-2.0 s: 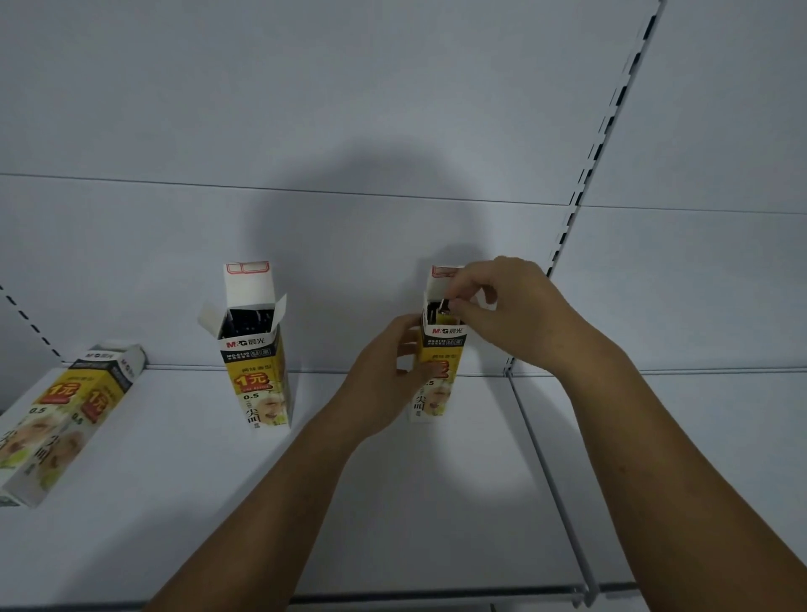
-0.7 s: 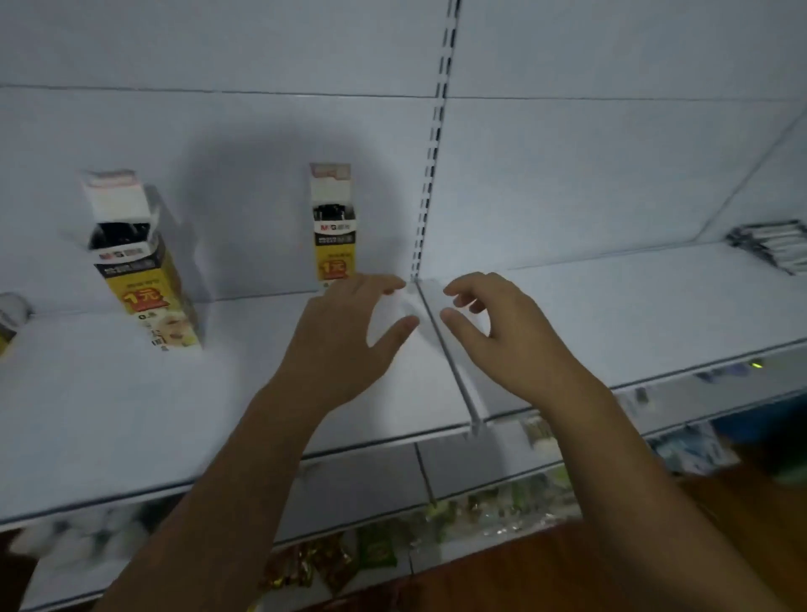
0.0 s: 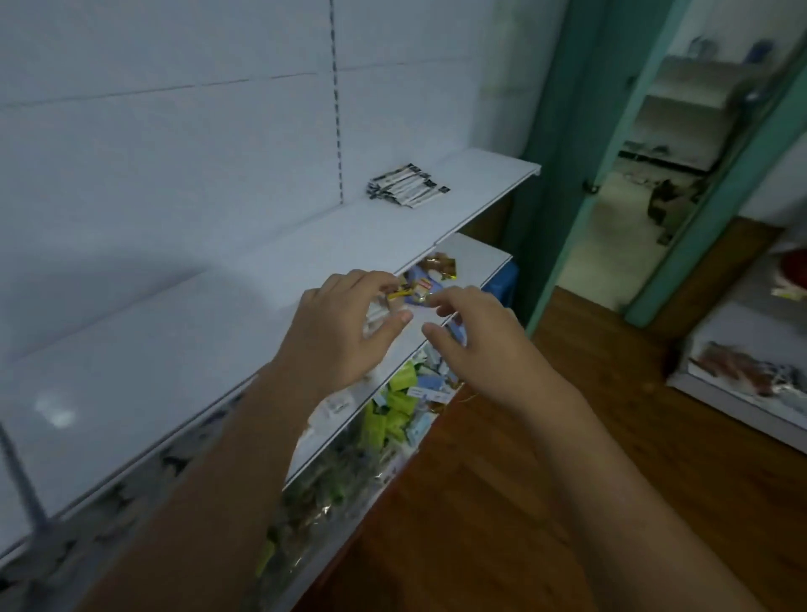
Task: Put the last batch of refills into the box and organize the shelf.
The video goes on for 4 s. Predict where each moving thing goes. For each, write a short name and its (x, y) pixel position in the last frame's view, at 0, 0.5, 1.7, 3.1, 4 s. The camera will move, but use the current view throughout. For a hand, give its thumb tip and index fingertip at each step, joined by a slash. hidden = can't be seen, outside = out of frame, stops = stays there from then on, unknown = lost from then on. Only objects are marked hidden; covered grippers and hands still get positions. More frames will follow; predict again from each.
bunch of packaged pen refills: hidden hidden (420, 185) (411, 158) (414, 158)
left hand: (406, 313)/(397, 287) (530, 241)/(520, 226) (429, 191)/(413, 184) (410, 159)/(403, 177) (424, 161)/(422, 172)
right hand: (423, 321)/(424, 301) (553, 248)/(551, 235) (438, 179)/(431, 173) (432, 196)/(419, 193) (422, 155)/(418, 157)

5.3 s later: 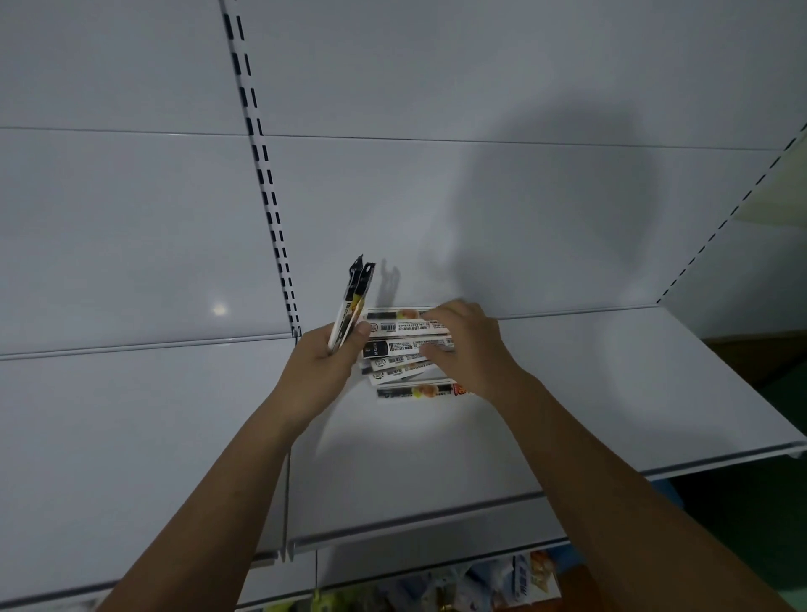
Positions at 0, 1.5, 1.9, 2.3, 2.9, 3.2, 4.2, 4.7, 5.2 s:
bunch of packaged pen refills: (352, 304) (399, 300) (366, 302) (354, 310) (348, 304) (266, 339) hidden hidden hidden
pair of packaged pen refills: (419, 390) (419, 390) (416, 381) (418, 386) (410, 345) (365, 362) outside hidden hidden
left hand: (366, 320)/(357, 354) (419, 336)/(410, 349) (391, 344)/(387, 342) (373, 343)/(355, 362) (388, 341)/(377, 348) (311, 372)/(313, 385) unknown
right hand: (421, 347)/(421, 317) (401, 316)/(410, 306) (432, 396)/(435, 366) (441, 394)/(445, 395) (433, 358)/(424, 358) (392, 369)/(401, 384) unknown

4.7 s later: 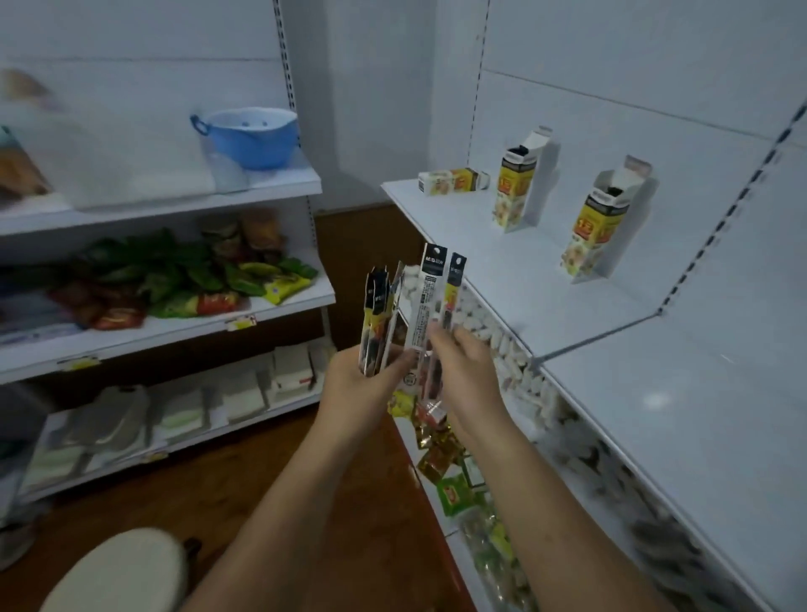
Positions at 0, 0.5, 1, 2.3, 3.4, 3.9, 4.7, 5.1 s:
bunch of packaged pen refills: (378, 321) (374, 220) (427, 178) (591, 183) (570, 160) (575, 163) (595, 170) (594, 173)
pair of packaged pen refills: (435, 322) (420, 225) (458, 185) (619, 118) hidden hidden hidden hidden
pair of packaged pen refills: hidden hidden hidden hidden (579, 165) (584, 176) (663, 135) (638, 145)
left hand: (412, 352)/(417, 364) (392, 242)/(390, 254) (431, 194)/(426, 213) (590, 216)/(603, 200) (568, 167)/(568, 183) (569, 174)/(581, 188) (590, 206)/(601, 188) (592, 208)/(598, 192)
right hand: (431, 320)/(417, 326) (408, 221)/(400, 227) (483, 183)/(453, 192) (627, 156)/(628, 148) (583, 157)/(586, 158) (596, 163)/(589, 172) (674, 119)/(669, 139) (644, 137)/(636, 153)

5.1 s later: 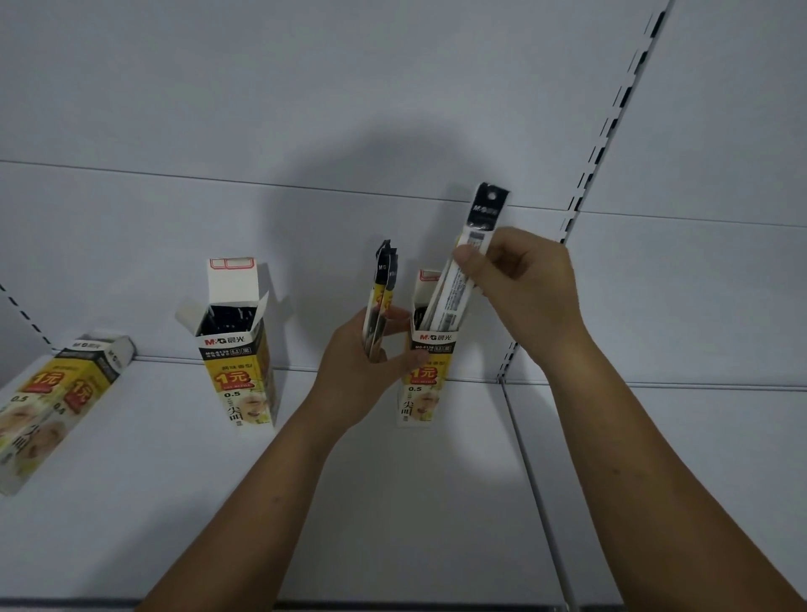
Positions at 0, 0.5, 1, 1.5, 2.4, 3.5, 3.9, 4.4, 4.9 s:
bunch of packaged pen refills: (381, 298) (380, 299) (379, 299) (379, 301) (380, 304) (382, 303) (383, 303) (359, 300) (373, 310)
pair of packaged pen refills: (463, 262) (437, 287) (463, 255) (464, 258) (435, 295) (428, 315) hidden hidden hidden
left hand: (425, 350)/(408, 321) (425, 349)/(408, 320) (422, 350)/(410, 325) (423, 351)/(409, 324) (425, 355)/(409, 325) (424, 353)/(411, 326) (425, 352)/(413, 325) (365, 321)/(384, 313) (391, 331)/(413, 342)
right hand: (460, 249)/(473, 276) (436, 278)/(440, 281) (481, 236)/(476, 223) (484, 237)/(477, 228) (440, 327)/(425, 328) (433, 307)/(415, 316) (438, 308)/(419, 320) (461, 298)/(448, 293) (410, 321)/(401, 323)

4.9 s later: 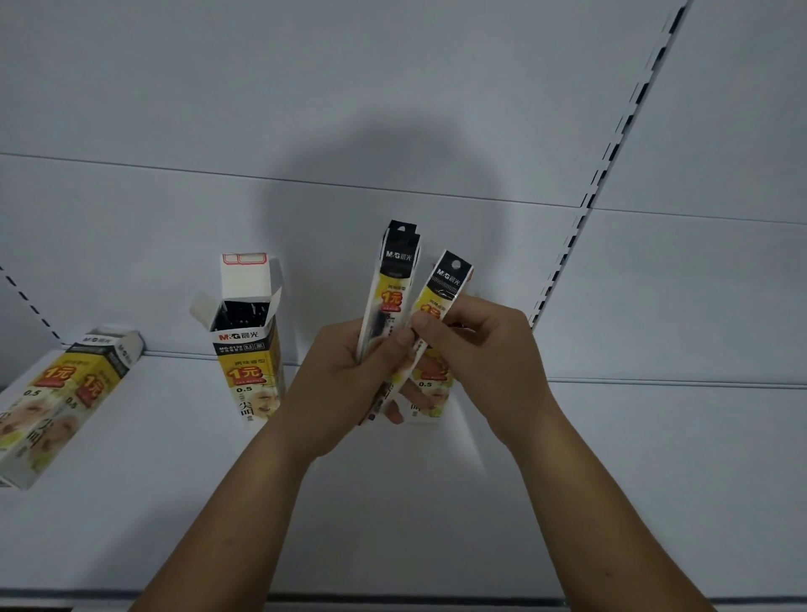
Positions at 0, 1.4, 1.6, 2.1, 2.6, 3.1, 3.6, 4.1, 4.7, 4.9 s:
bunch of packaged pen refills: (388, 307) (402, 293) (400, 293) (399, 294) (399, 296) (400, 296) (397, 295) (394, 281) (475, 269) (535, 217)
pair of packaged pen refills: (425, 318) (491, 247) (475, 258) (458, 286) (440, 316) hidden hidden hidden hidden hidden
left hand: (406, 327)/(427, 338) (440, 352)/(428, 314) (437, 349)/(428, 316) (435, 351)/(426, 317) (434, 351)/(425, 316) (434, 350)/(425, 316) (431, 353)/(423, 317) (389, 314)/(421, 316) (439, 292)/(464, 321) (422, 286)/(422, 295)
right hand: (425, 318)/(415, 319) (493, 243)/(491, 243) (470, 262)/(478, 276) (456, 277)/(460, 283) (438, 316)/(434, 324) (438, 311)/(435, 323) (446, 295)/(453, 332) (461, 290)/(448, 280) (491, 252)/(471, 267) (546, 205)/(526, 223)

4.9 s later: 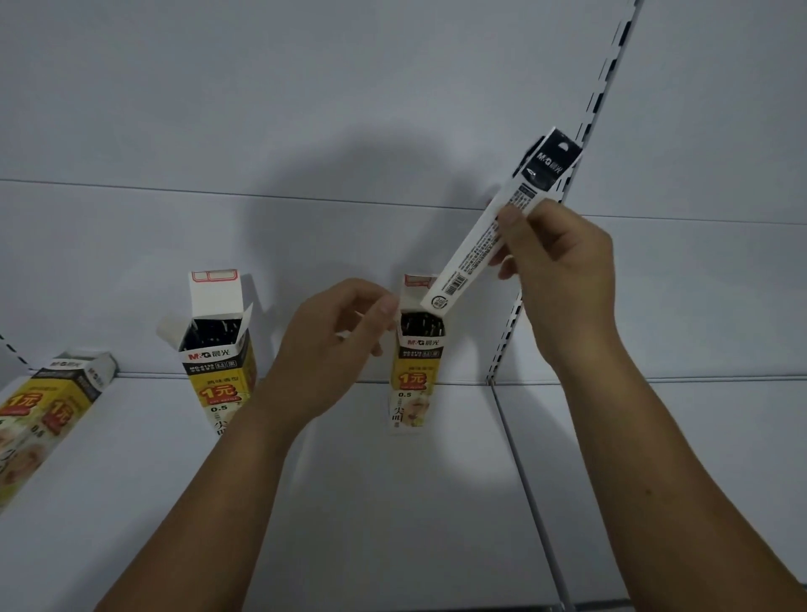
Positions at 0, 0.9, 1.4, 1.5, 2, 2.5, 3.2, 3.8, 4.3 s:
bunch of packaged pen refills: (499, 225) (445, 281) (432, 300) (429, 303) (423, 316) hidden hidden hidden hidden
left hand: (391, 296)/(394, 305) (419, 373)/(409, 320) (418, 373)/(409, 322) (419, 373)/(410, 322) (419, 373)/(409, 324) (419, 373)/(410, 324) (417, 372)/(407, 324) (418, 374)/(408, 326) (412, 369)/(391, 313)
right hand: (509, 213)/(492, 231) (439, 283)/(451, 299) (430, 296)/(431, 295) (428, 299)/(437, 304) (419, 313)/(418, 316) (421, 313)/(420, 316) (414, 316)/(410, 332) (420, 311)/(409, 319) (436, 299)/(424, 294)

